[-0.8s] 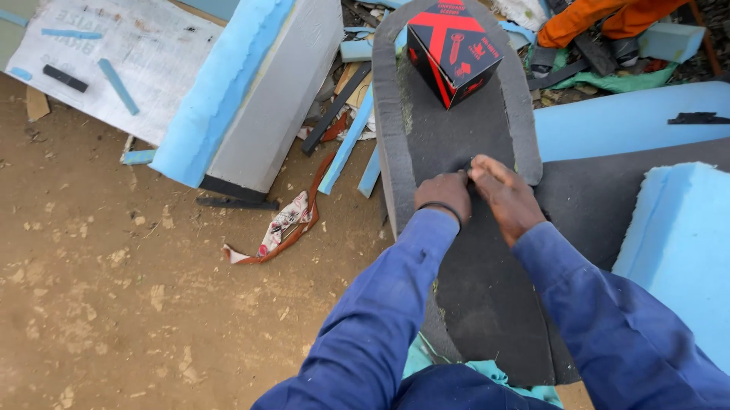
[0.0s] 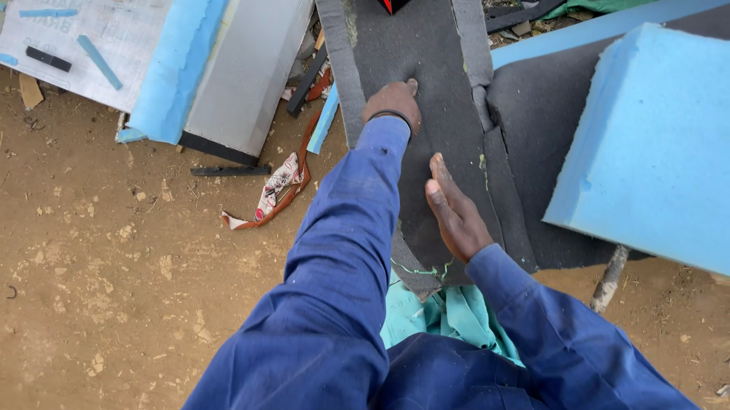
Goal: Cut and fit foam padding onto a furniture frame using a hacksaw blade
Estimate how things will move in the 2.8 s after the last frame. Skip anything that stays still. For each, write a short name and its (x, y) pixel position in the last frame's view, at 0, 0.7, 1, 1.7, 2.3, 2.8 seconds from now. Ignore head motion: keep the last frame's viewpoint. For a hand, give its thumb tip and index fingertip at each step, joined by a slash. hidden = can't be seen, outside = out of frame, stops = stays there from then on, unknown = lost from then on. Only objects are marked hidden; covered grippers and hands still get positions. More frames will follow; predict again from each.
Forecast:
left hand: (407, 103)/(414, 82) (411, 116)/(408, 78) (433, 135)/(416, 100) (424, 109)/(418, 70) (427, 92)/(426, 43) (426, 83)/(426, 45)
right hand: (429, 184)/(433, 159) (535, 345)/(528, 328) (549, 332)/(528, 310) (444, 226)/(453, 205) (423, 206)/(454, 208) (421, 203)/(456, 207)

